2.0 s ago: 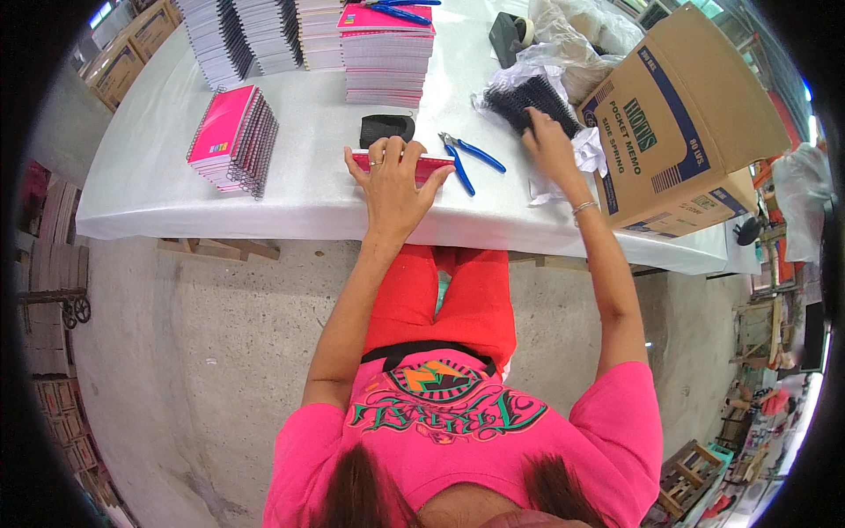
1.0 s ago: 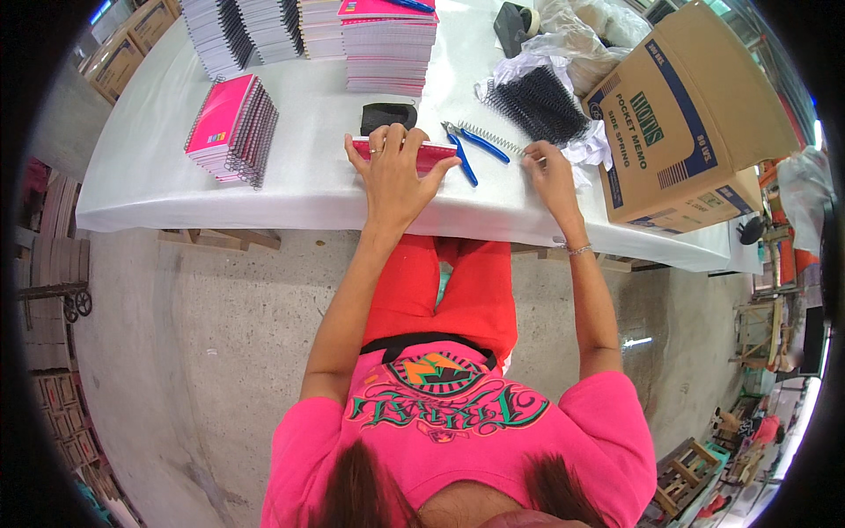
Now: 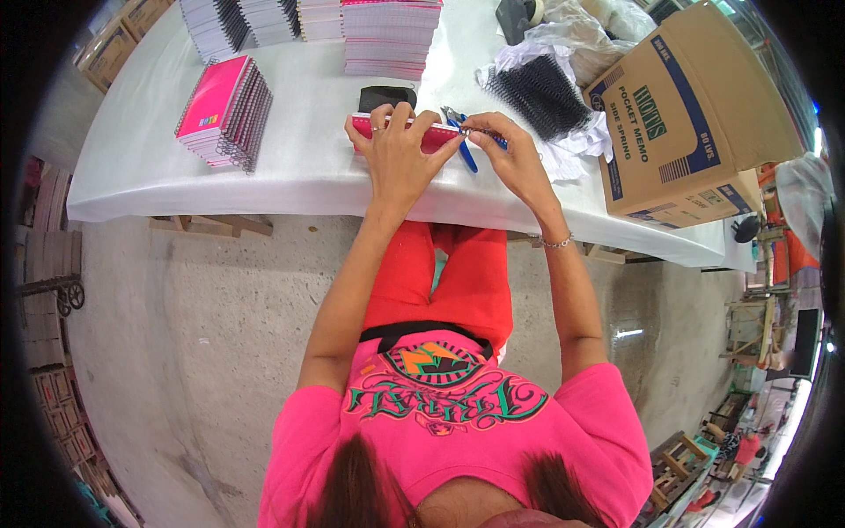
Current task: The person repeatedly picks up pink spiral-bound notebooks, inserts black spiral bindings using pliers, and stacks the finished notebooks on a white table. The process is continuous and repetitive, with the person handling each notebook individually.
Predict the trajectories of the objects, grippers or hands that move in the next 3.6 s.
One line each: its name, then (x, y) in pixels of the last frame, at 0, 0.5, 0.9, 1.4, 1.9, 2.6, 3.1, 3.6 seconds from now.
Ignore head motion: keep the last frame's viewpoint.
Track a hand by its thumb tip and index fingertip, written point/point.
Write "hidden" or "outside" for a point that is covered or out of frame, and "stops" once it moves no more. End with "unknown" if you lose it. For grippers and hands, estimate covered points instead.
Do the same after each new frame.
pink pocket notebook: (405, 135) (404, 136) (405, 136) (380, 141) (332, 147) (348, 161) (360, 154) (359, 157)
black spiral binding coil: (494, 136) (497, 136) (497, 137) (456, 144) (403, 156) (427, 185) (417, 177) (412, 167)
black rubber pad: (388, 99) (388, 99) (388, 99) (395, 103) (403, 97) (410, 138) (423, 132) (396, 139)
left hand: (456, 142)/(434, 123) (447, 136)/(431, 114) (438, 131)/(429, 108) (380, 138)/(361, 118) (329, 137)/(309, 119) (349, 160)/(326, 136) (363, 160)/(339, 135) (362, 158)/(341, 130)
right hand: (474, 135)/(468, 123) (467, 127)/(470, 130) (460, 123)/(466, 121) (417, 114)/(410, 95) (405, 107)/(399, 117) (415, 149)/(426, 151) (412, 147)/(422, 150) (398, 157)/(417, 146)

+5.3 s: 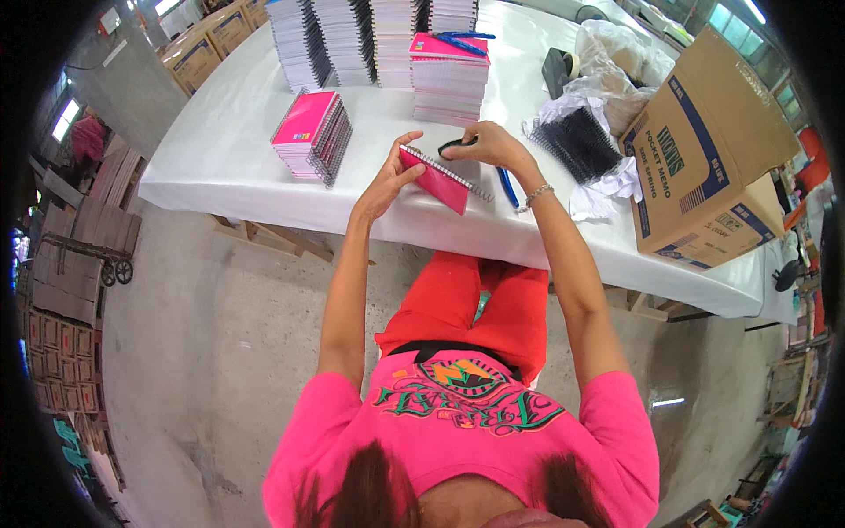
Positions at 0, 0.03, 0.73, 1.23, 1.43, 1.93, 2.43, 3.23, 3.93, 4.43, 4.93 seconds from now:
pink pocket notebook: (434, 181) (435, 181) (443, 168) (441, 169) (440, 169) (440, 169) (438, 169) (335, 95) (302, 109) (310, 119) (312, 119)
black spiral binding coil: (448, 173) (448, 173) (453, 154) (449, 154) (446, 155) (444, 156) (441, 156) (326, 70) (314, 105) (324, 118) (324, 122)
blue-handled pliers: (510, 185) (510, 185) (513, 176) (444, 182) (437, 189) (417, 198) (415, 200) (518, 172) stops
left hand: (425, 167)/(418, 134) (425, 168)/(417, 135) (411, 156)/(411, 155) (421, 168)/(414, 162) (419, 170)/(416, 161) (413, 173)/(414, 156) (406, 175)/(414, 160) (299, 98)/(297, 87) (333, 70)/(343, 80) (335, 86)/(349, 93) (347, 96)/(345, 87)
right hand: (438, 149)/(464, 156) (440, 142)/(462, 152) (501, 185)/(521, 161) (441, 201)/(454, 168) (432, 207)/(444, 172) (417, 217)/(425, 180) (416, 216)/(421, 181) (508, 180)/(515, 161) stops

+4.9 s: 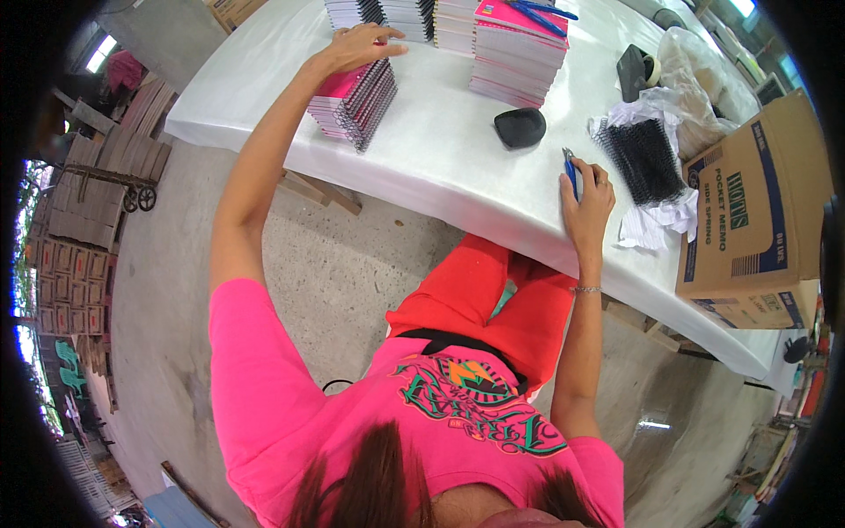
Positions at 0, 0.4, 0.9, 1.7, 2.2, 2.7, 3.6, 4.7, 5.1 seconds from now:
blue-handled pliers: (539, 13) (539, 13) (539, 13) (539, 13) (539, 13) hidden hidden (517, 4) (529, 2)
left hand: (394, 51)/(393, 40) (385, 68)/(379, 49) (286, 48)/(305, 60) (292, 115)/(305, 104) (297, 115)/(309, 100) (314, 120)/(309, 106) (311, 126)/(298, 101) (489, 6)/(466, 8) outside
right hand: (563, 178)/(574, 160) (562, 178)/(573, 160) (439, 158)/(439, 127) (364, 153)/(364, 111) (363, 156)/(365, 110) (362, 159)/(371, 110) (364, 162)/(373, 130) (374, 167)/(369, 149) (371, 168)/(367, 150)

